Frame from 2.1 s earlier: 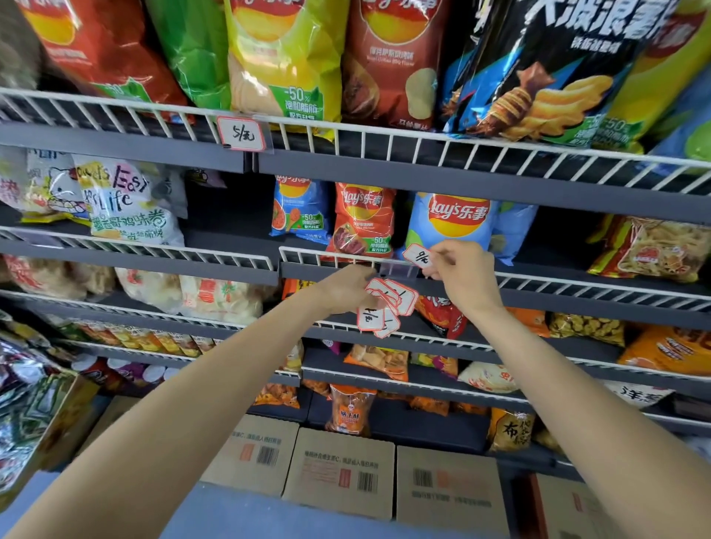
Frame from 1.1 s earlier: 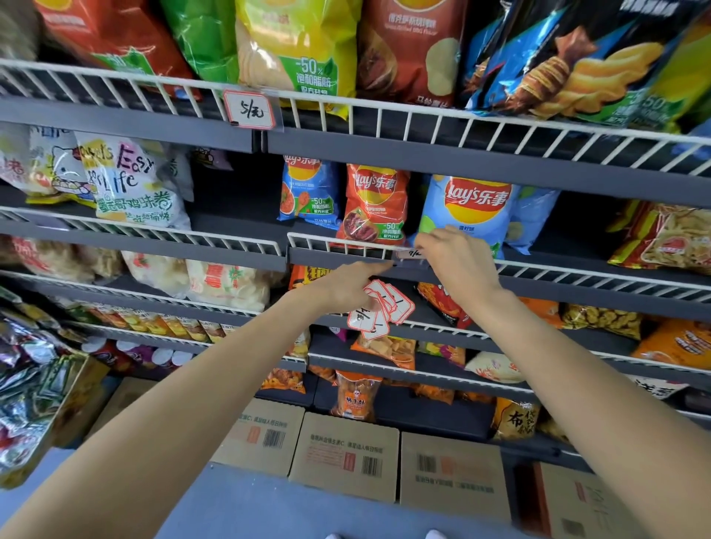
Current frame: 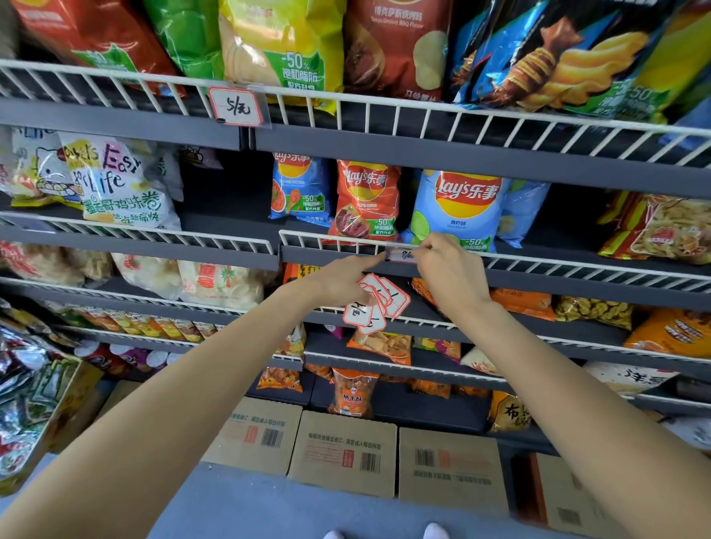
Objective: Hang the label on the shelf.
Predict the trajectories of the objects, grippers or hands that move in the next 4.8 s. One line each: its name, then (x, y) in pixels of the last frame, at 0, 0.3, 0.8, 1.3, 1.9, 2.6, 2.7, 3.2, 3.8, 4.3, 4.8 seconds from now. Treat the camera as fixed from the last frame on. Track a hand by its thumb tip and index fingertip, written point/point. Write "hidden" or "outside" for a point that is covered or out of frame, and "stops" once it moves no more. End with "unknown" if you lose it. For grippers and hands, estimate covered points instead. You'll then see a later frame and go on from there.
bunch of red-edged price labels: (377, 302) (382, 298) (370, 271) (221, 250) (76, 271) (3, 255) outside outside stops
7 yuan price label: hidden hidden hidden (237, 222) (78, 207) outside outside (3, 207) (17, 222) (18, 223) (22, 224)
left hand: (373, 299)/(380, 250) (382, 292)/(384, 243) (369, 268)/(367, 254) (217, 248)/(218, 243) (63, 267)/(66, 244) outside/(1, 220) outside/(2, 222) outside outside stops
right hand: (439, 267)/(430, 258) (434, 261)/(425, 253) (400, 243)/(391, 247) (249, 222)/(245, 223) (90, 205)/(85, 202) outside/(4, 201) outside/(7, 210) (6, 202)/(19, 210) (29, 220)/(27, 214) (41, 232)/(28, 226) (45, 240)/(33, 230)

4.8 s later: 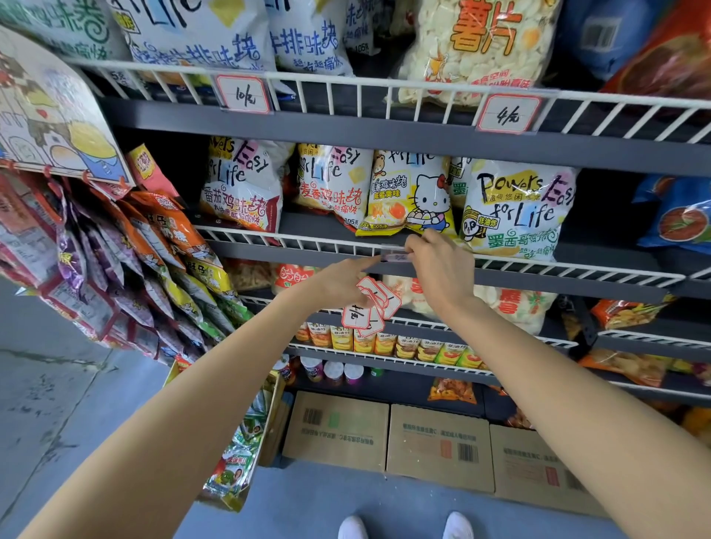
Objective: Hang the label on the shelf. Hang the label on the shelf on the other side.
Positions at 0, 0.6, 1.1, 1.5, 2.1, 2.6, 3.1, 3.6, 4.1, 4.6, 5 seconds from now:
bunch of red-edged price labels: (371, 306) (373, 307) (379, 288) (472, 249) outside hidden hidden hidden hidden hidden hidden
left hand: (372, 304)/(379, 253) (375, 305)/(382, 251) (382, 284)/(381, 248) (470, 238)/(467, 236) outside unknown
right hand: (422, 273)/(416, 263) (417, 264)/(407, 254) (426, 252)/(416, 260) (504, 230)/(490, 237) outside unknown

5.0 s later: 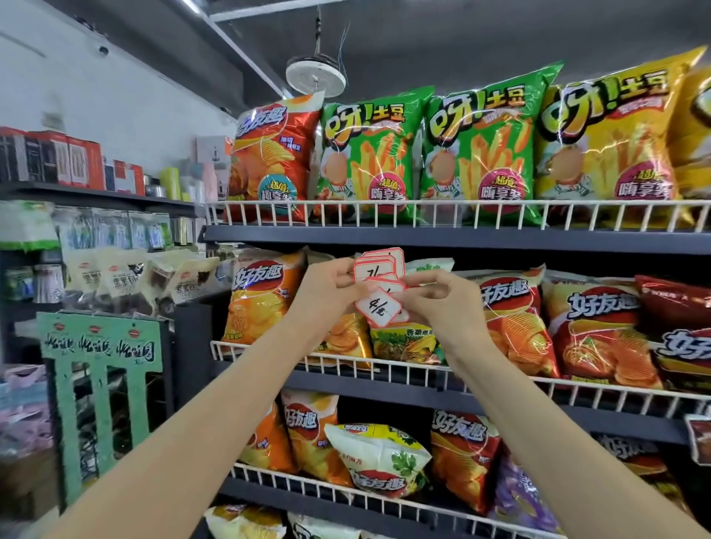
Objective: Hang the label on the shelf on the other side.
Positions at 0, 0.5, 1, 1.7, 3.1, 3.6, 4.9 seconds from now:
bunch of red-edged price labels: (380, 287) (383, 295) (387, 289) (407, 280) (431, 247) (438, 240) (427, 255)
7 yuan price label: hidden hidden hidden hidden (451, 231) (453, 188) (438, 215)
7 yuan price label: (374, 270) (380, 281) (383, 275) (403, 264) (429, 230) (434, 222) (424, 240)
left hand: (378, 283)/(381, 265) (382, 292)/(387, 276) (385, 287)/(390, 272) (404, 273)/(410, 264) (426, 241)/(433, 232) (434, 235)/(420, 205) (424, 251)/(422, 212)
right hand: (393, 296)/(400, 281) (397, 275)/(396, 275) (395, 274)/(398, 269) (417, 259)/(428, 255) (458, 220)/(458, 224) (468, 176)/(464, 178) (458, 195)/(455, 192)

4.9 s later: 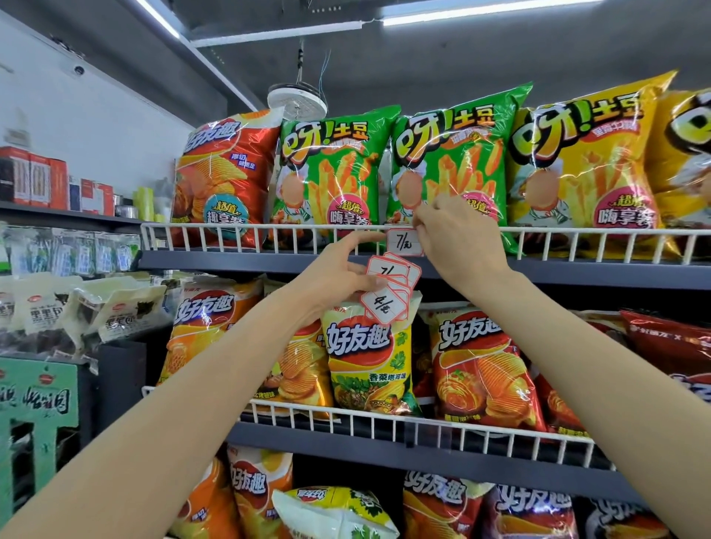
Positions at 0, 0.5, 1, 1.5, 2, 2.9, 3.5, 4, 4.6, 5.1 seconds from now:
bunch of red-edged price labels: (391, 288) (393, 286) (402, 291) (404, 280) (608, 289) outside outside outside outside outside
7 yuan price label: (388, 270) (390, 267) (400, 273) (400, 260) (609, 258) outside outside outside outside outside
left hand: (386, 283)/(385, 238) (387, 280)/(386, 236) (396, 289)/(384, 233) (400, 272)/(385, 233) (607, 273)/(601, 264) outside outside outside outside outside
right hand: (425, 219)/(422, 216) (420, 219)/(422, 211) (443, 230)/(430, 224) (425, 229)/(418, 229) (633, 243)/(622, 255) outside outside outside outside outside

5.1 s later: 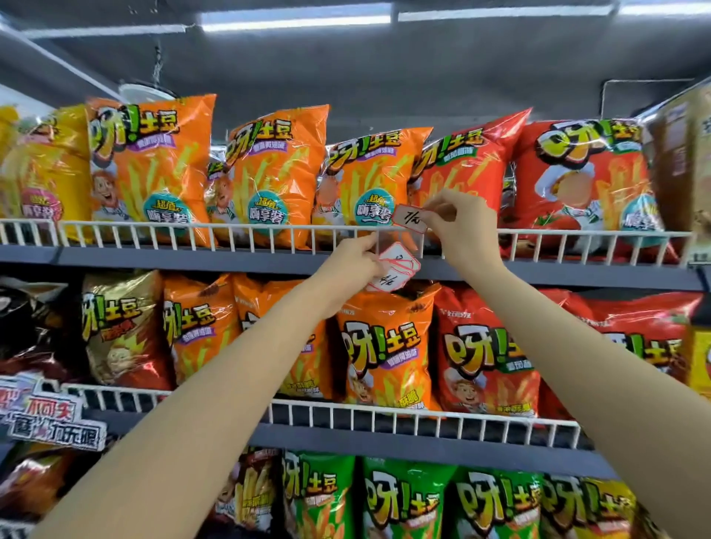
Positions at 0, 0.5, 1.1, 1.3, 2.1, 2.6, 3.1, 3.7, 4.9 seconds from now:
bunch of red-edged price labels: (394, 268) (387, 285) (385, 285) (384, 284) (385, 282) (385, 281) (390, 280) (388, 282) (370, 422)
7 yuan price label: (411, 218) (403, 214) (404, 222) (402, 234) (404, 240) stops
left hand: (384, 271)/(374, 236) (384, 280)/(375, 231) (379, 282)/(377, 232) (379, 282)/(377, 232) (381, 278)/(375, 232) (381, 276)/(378, 231) (385, 277)/(379, 231) (384, 277)/(378, 232) (363, 422)/(366, 404)
right hand: (428, 211)/(421, 209) (417, 198)/(409, 198) (414, 202)/(407, 203) (411, 213)/(403, 207) (422, 211)/(420, 213) (419, 217)/(415, 212) (422, 220)/(419, 216) (421, 219)/(416, 216) (390, 388)/(389, 394)

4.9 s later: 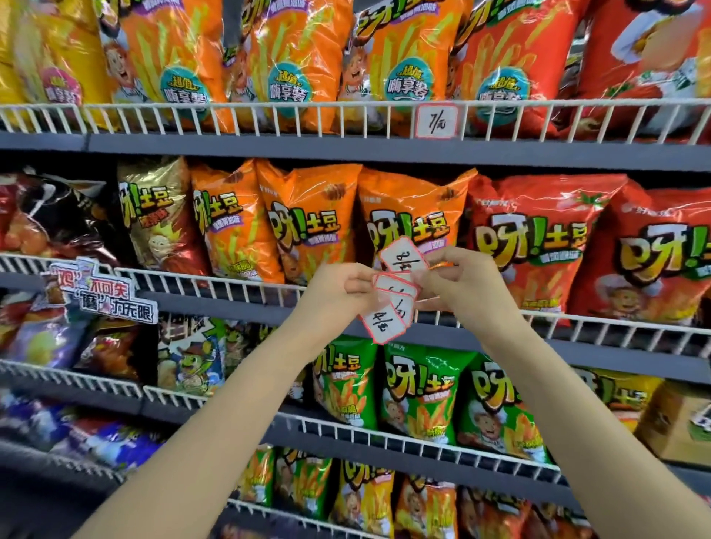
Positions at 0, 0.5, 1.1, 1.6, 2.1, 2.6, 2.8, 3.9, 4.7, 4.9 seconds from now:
bunch of red-edged price labels: (392, 300) (330, 301) (275, 316) (256, 339) (267, 321) (265, 319) (263, 324) (245, 338) stops
6 yuan price label: hidden (358, 283) (291, 298) (293, 316) (296, 281) (286, 285) (289, 278) (277, 280) (276, 290) (280, 297)
left hand: (385, 300)/(389, 285) (324, 297)/(334, 281) (273, 304)/(285, 291) (249, 332)/(257, 327) (259, 315)/(263, 293) (257, 313)/(267, 288) (255, 319)/(266, 291) (238, 334)/(258, 299) stops
right hand: (414, 269)/(412, 274) (375, 266)/(375, 262) (299, 292)/(286, 297) (305, 305)/(303, 311) (304, 272)/(306, 270) (296, 277)/(296, 278) (300, 272)/(299, 275) (287, 271)/(287, 271) (294, 284)/(291, 279) (299, 294)/(294, 287)

